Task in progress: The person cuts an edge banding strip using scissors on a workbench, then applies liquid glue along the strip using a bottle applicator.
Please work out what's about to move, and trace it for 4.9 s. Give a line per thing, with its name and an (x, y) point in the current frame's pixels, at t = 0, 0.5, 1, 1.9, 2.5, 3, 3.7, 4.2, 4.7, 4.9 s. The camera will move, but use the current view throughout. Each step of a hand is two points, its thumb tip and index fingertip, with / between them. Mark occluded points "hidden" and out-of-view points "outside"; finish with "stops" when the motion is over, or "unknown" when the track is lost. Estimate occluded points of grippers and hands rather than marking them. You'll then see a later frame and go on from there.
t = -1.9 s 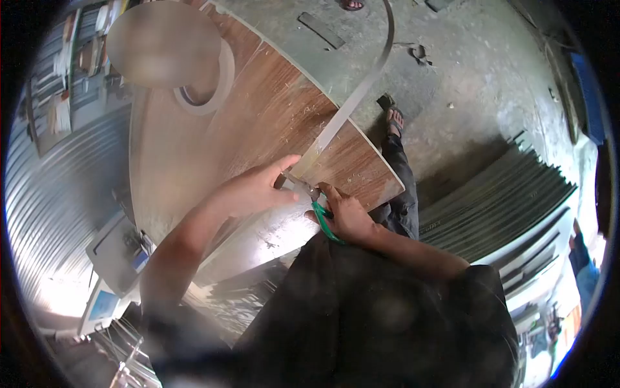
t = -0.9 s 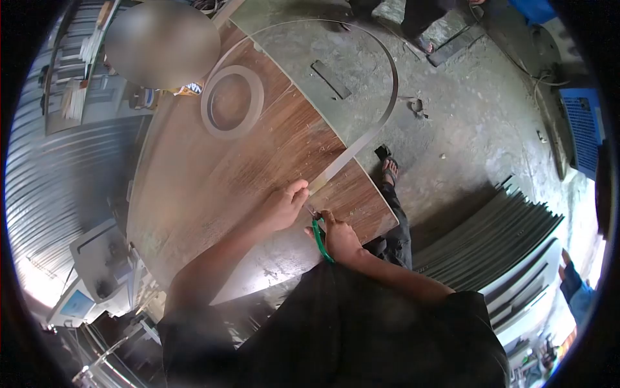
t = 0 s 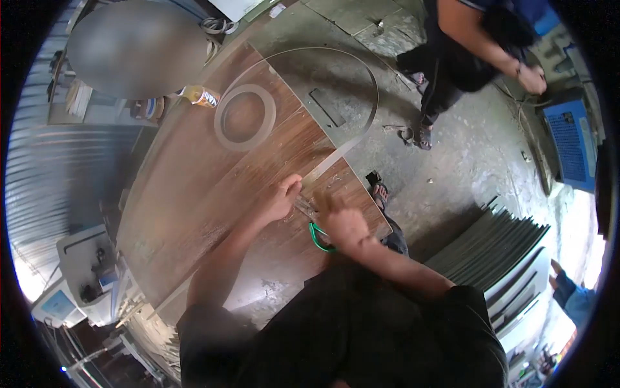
long narrow wooden board: (180, 289) (180, 289) (180, 289) (180, 289) (173, 292) (171, 309) (175, 364) outside outside outside
left hand: (297, 184)/(297, 181) (284, 167)/(279, 167) (296, 170)/(288, 157) (233, 290)/(226, 286) (188, 294)/(192, 288) (168, 312)/(166, 304) (184, 378)/(172, 371) outside outside outside
right hand: (321, 223)/(320, 191) (353, 139)/(350, 129) (160, 219)/(163, 209) (183, 246)/(169, 232) (193, 273)/(194, 262) (198, 303)/(203, 298) (180, 350)/(162, 336) outside outside outside

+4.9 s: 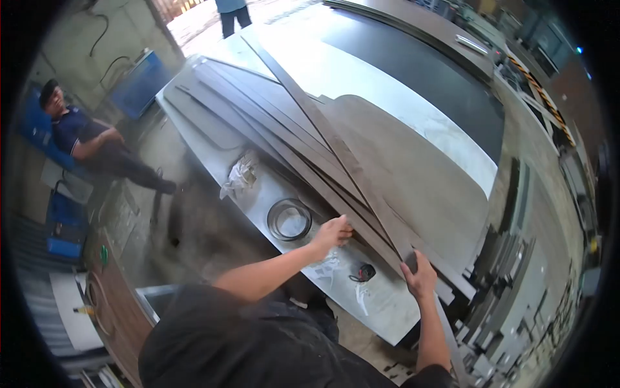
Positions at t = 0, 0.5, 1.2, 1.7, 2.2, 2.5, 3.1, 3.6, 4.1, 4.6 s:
roll of edge banding strip: (95, 294) (95, 294) (95, 294) (95, 294) (95, 294) (95, 294) (56, 322) hidden (130, 356) (125, 339)
long narrow wooden board: (360, 179) (333, 157) (201, 114) (201, 114) hidden hidden hidden hidden hidden hidden
left hand: (340, 216)/(347, 223) (244, 289)/(242, 291) (190, 311)/(193, 311) (123, 306)/(126, 305) (86, 283)/(84, 287) (89, 282)/(88, 285) unknown
right hand: (401, 265)/(416, 251) (365, 183)/(373, 171) (317, 180)/(325, 172) (153, 262)/(154, 258) (113, 217)/(115, 214) (103, 209)/(105, 207) (64, 294)/(57, 292) (110, 302)/(114, 304) (84, 251)/(84, 248) (94, 218)/(94, 218)

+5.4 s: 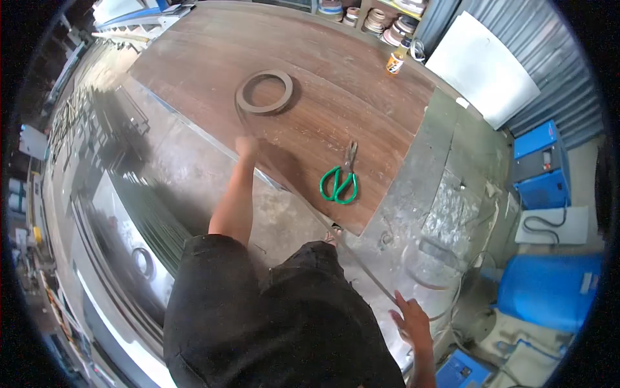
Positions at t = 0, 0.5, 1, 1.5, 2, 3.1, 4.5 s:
roll of edge banding strip: (265, 92) (287, 99) (317, 110) (275, 100) (274, 103) (264, 76) (258, 82)
left hand: (254, 137)/(256, 137) (271, 161)/(267, 159) (265, 158)/(262, 154) (230, 123)/(222, 122) (259, 91)/(251, 78) (331, 133)/(338, 124) (261, 86)/(262, 67)
right hand: (395, 311)/(397, 296) (459, 276)/(460, 272) (519, 187)/(517, 182) (389, 117)/(387, 116) (359, 114)/(357, 105) (367, 78)/(355, 90) (573, 283)/(572, 271)

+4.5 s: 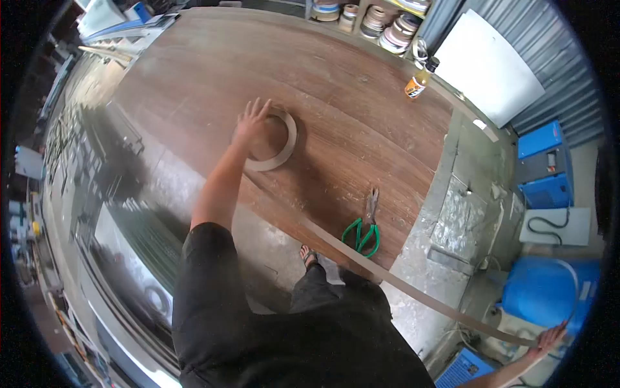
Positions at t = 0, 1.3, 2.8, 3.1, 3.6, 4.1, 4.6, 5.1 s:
roll of edge banding strip: (266, 138) (210, 102) (234, 124) (216, 122) (193, 78) (184, 73) (195, 72) (227, 85)
left hand: (266, 125)/(266, 103) (215, 106)/(196, 100) (212, 169)/(217, 172) (200, 151)/(205, 152) (193, 103)/(195, 108) (186, 106)/(189, 106) (191, 108)/(193, 106) (192, 113)/(193, 111)
right hand: (563, 331)/(565, 319) (511, 361)/(513, 361) unknown

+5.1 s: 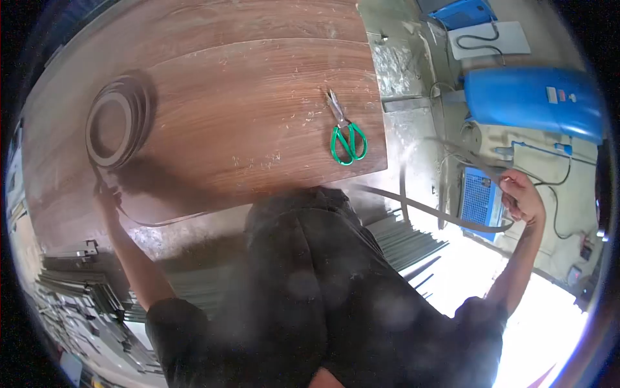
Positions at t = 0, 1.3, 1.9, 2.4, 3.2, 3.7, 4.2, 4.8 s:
roll of edge banding strip: (113, 126) (95, 142) (101, 138) (108, 136) (118, 117) (115, 120) (116, 121) (115, 125)
bottle of amber glue: outside outside outside outside outside outside outside (250, 37)
left hand: (103, 180)/(101, 177) (138, 238)/(142, 231) (182, 231)/(187, 227) (206, 199)/(212, 194) (148, 173)/(150, 170) stops
right hand: (501, 181)/(498, 179) outside (146, 195)/(147, 172) (161, 191)/(173, 192) outside outside (311, 1)/outside outside/(253, 7)

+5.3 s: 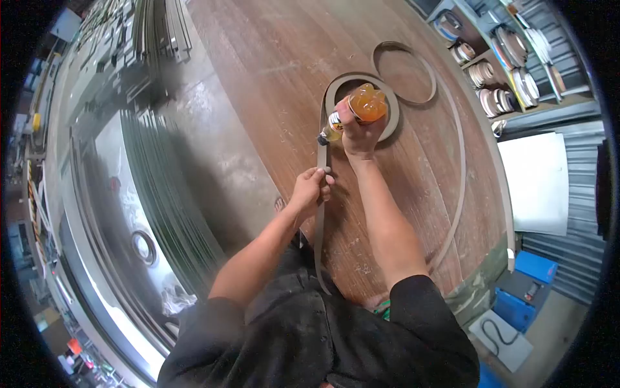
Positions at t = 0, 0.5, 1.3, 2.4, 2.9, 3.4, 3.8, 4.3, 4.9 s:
roll of edge banding strip: (360, 105) (363, 110) (361, 111) (367, 118) (370, 123) (369, 125) (370, 124) (374, 126) (375, 132)
bottle of amber glue: (355, 112) (334, 117) (332, 140) (350, 158) (353, 161) (369, 184) (372, 179) (381, 178) (384, 178)
left hand: (322, 169)/(326, 172) (316, 173)/(323, 175) (312, 180)/(320, 184) (312, 198)/(314, 191) (317, 208)/(322, 204) (312, 202)/(318, 201) (316, 216)/(321, 210) (315, 210)/(317, 214) (316, 215)/(321, 206)
right hand: (339, 105)/(351, 107) (312, 117)/(331, 107) (312, 130)/(332, 125) (328, 144)/(345, 136) (328, 145)/(350, 139) (349, 164)/(364, 156) (358, 159)/(371, 152) stops

